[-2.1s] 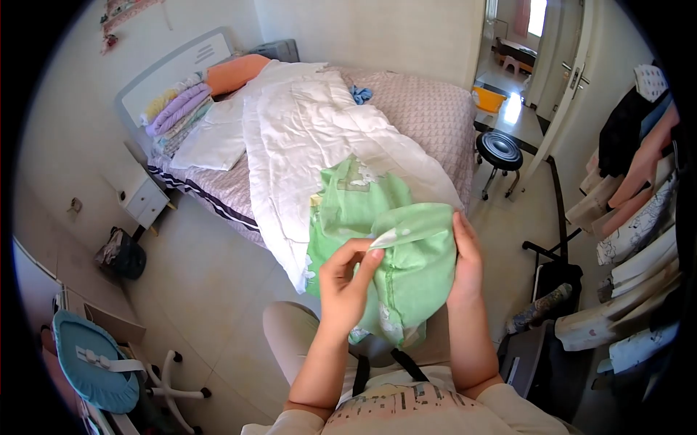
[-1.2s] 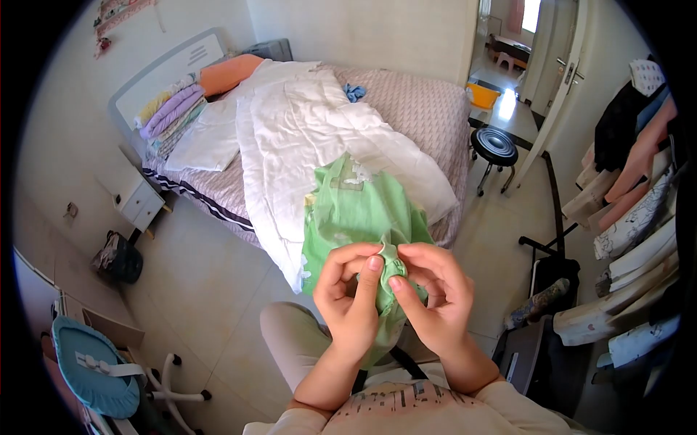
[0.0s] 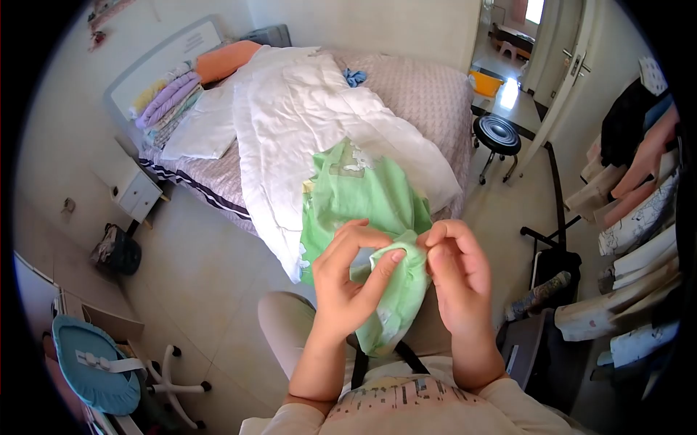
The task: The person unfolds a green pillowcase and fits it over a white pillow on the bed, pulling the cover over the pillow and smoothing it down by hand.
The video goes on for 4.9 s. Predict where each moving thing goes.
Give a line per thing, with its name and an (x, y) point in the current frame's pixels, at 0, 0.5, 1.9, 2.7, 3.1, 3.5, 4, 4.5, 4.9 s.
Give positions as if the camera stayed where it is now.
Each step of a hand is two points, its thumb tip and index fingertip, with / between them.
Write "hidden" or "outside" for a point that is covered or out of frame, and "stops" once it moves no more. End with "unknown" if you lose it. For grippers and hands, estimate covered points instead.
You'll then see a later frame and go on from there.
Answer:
green patterned cover: (365, 217) (403, 252) (418, 190) (364, 166) outside outside (332, 26) (338, 91) outside
left hand: (394, 252)/(388, 245) (381, 258)/(350, 227) (370, 267)/(377, 267) (294, 213)/(299, 211) outside (325, 10)/(380, 56) (336, 149)/(318, 152) (209, 188)/(206, 176) outside
right hand: (425, 259)/(426, 237) (519, 178)/(501, 165) (589, 189)/(587, 163) (430, 250)/(428, 239) outside outside/(415, 1) outside (559, 68)/(567, 70) (345, 13)/(336, 37)

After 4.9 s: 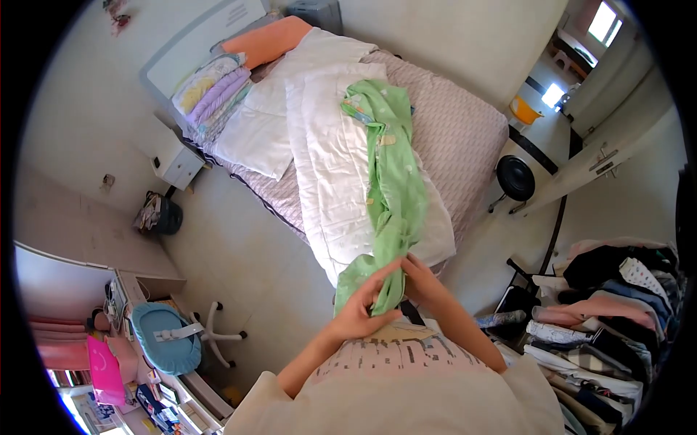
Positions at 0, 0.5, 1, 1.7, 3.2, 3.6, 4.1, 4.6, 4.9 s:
green patterned cover: (392, 196) (393, 196) (401, 187) (397, 191) (414, 175) (398, 190) (425, 209) (447, 199) (450, 203)
left hand: (396, 308)/(393, 261) (371, 235)/(377, 241) (375, 238)/(390, 232) (408, 266)/(397, 245) (409, 209)/(409, 207) (354, 157)/(362, 157) (359, 173)/(362, 156) (434, 219)/(421, 201) (463, 284)/(445, 266)
right hand: (403, 259)/(395, 252) (408, 260)/(413, 258) (410, 254)/(423, 247) (415, 257)/(408, 256) (402, 271)/(425, 235) (398, 267)/(398, 254) (503, 255)/(508, 235) (480, 240)/(465, 239) (476, 251)/(462, 252)

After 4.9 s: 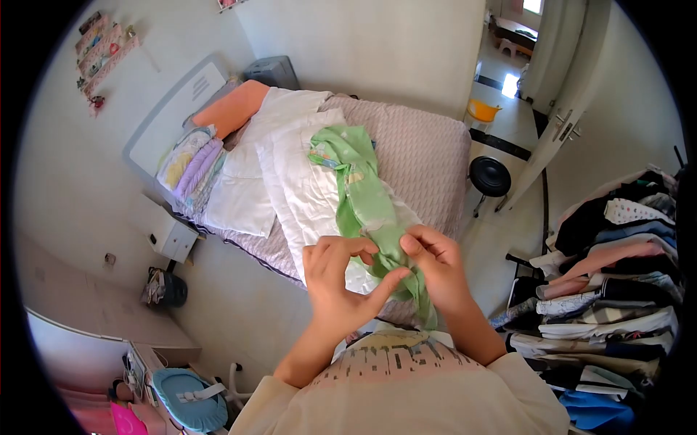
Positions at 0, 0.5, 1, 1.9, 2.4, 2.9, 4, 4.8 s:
green patterned cover: (368, 207) (370, 205) (373, 227) (345, 222) (375, 248) (247, 25) (333, 214) (339, 216)
left hand: (400, 267)/(374, 254) (370, 258)/(366, 231) (298, 232)/(295, 220) (325, 318)/(323, 316) (336, 357)/(336, 354) (75, 51)/(76, 52) (323, 336)/(326, 332) (343, 334)/(335, 335)
right hand: (405, 238)/(397, 243) (373, 285)/(386, 250) (438, 262)/(435, 251) (367, 278)/(356, 274) (486, 323)/(488, 315) outside (437, 265)/(443, 266) (445, 281)/(451, 283)

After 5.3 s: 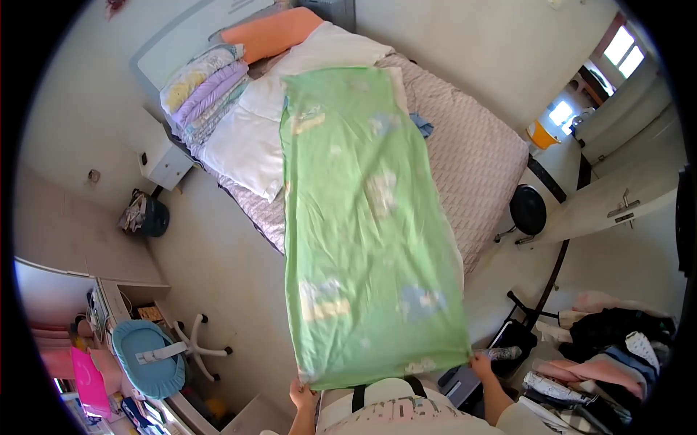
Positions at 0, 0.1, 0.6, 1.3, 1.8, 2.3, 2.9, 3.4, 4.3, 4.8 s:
green patterned cover: (368, 223) (371, 228) (383, 248) (384, 269) (373, 259) (370, 268) (370, 271) (388, 277) (427, 362) (421, 379)
left hand: (308, 384)/(299, 373) (313, 386)/(305, 375) (330, 322)/(309, 312) (328, 327)/(320, 329) (302, 287)/(301, 290) (299, 284)/(294, 283) (289, 240)/(288, 235) (352, 272)/(351, 232) (322, 381)/(333, 377) (342, 408)/(344, 399)
right hand: (468, 357)/(470, 361) (471, 361)/(469, 367) (451, 344)/(461, 334) (452, 360)/(459, 359) (419, 266)/(426, 264) (459, 277)/(461, 276) (431, 224)/(433, 216) (457, 252)/(454, 248) (523, 315)/(517, 313) (498, 386)/(498, 385)

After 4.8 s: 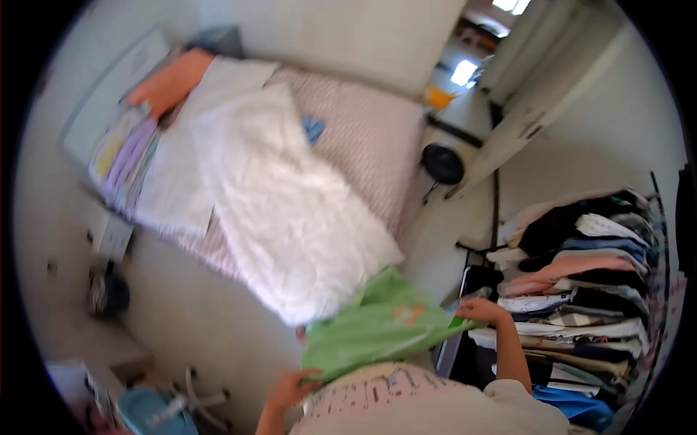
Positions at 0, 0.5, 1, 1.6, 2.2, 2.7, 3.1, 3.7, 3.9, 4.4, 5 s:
green patterned cover: (376, 332) (356, 297) (344, 294) (336, 295) (337, 302) (344, 292) (345, 288) (327, 282) (342, 300) (335, 292) (345, 296)
white quilted pad: (285, 201) (285, 201) (285, 201) (280, 228) (285, 229) (295, 216) (296, 213) (290, 223) (293, 225) (305, 244) (305, 244)
left hand: (318, 383)/(317, 375) (294, 309)/(294, 303) (288, 303)/(283, 302) (280, 313)/(278, 314) (270, 321)/(272, 323) (266, 320)/(271, 322) (272, 319)/(271, 322) (259, 313)/(260, 308) (279, 326)/(273, 325) (286, 316)/(271, 309) (324, 319)/(326, 309)
right hand: (457, 314)/(459, 315) (398, 231)/(400, 231) (375, 246)/(376, 239) (385, 238)/(383, 233) (386, 248)/(388, 246) (391, 247)/(392, 247) (381, 244)/(389, 237) (387, 229)/(390, 228) (387, 248)/(392, 241) (370, 264)/(360, 256) (374, 281)/(370, 273)

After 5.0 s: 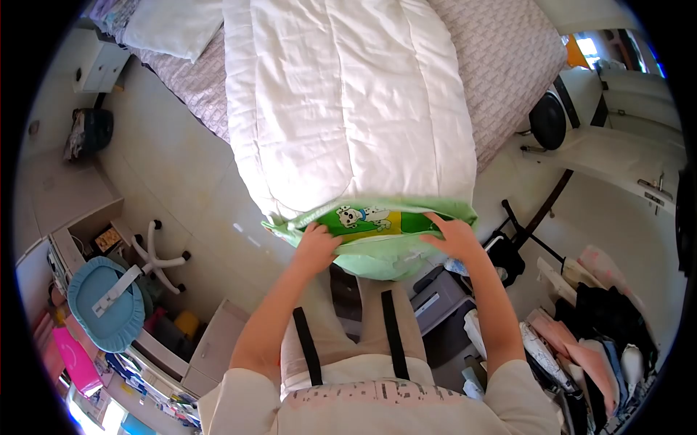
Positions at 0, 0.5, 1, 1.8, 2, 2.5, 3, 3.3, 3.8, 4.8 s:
green patterned cover: (376, 234) (374, 264) (380, 253) (382, 245) (381, 246) (374, 246) (361, 241) (354, 238) (357, 237) (380, 236)
white quilted pad: (346, 92) (346, 92) (346, 92) (346, 92) (346, 92) (336, 131) (329, 119) (326, 111) (322, 104) (336, 103)
left hand: (331, 252)/(339, 238) (327, 293)/(324, 274) (359, 272)/(351, 254) (341, 252)/(328, 248) (339, 240)/(333, 239) (311, 232)/(312, 227) (291, 224)/(286, 218) (281, 217)/(275, 213) (286, 222)/(281, 210) (298, 248)/(291, 230)
right hand: (428, 237)/(428, 218) (442, 268)/(433, 261) (459, 254)/(460, 231) (429, 219)/(450, 198) (425, 216)/(443, 195) (429, 226)/(438, 220) (433, 211)/(436, 209) (425, 206)/(427, 203) (439, 210)/(437, 203) (475, 197)/(470, 195)

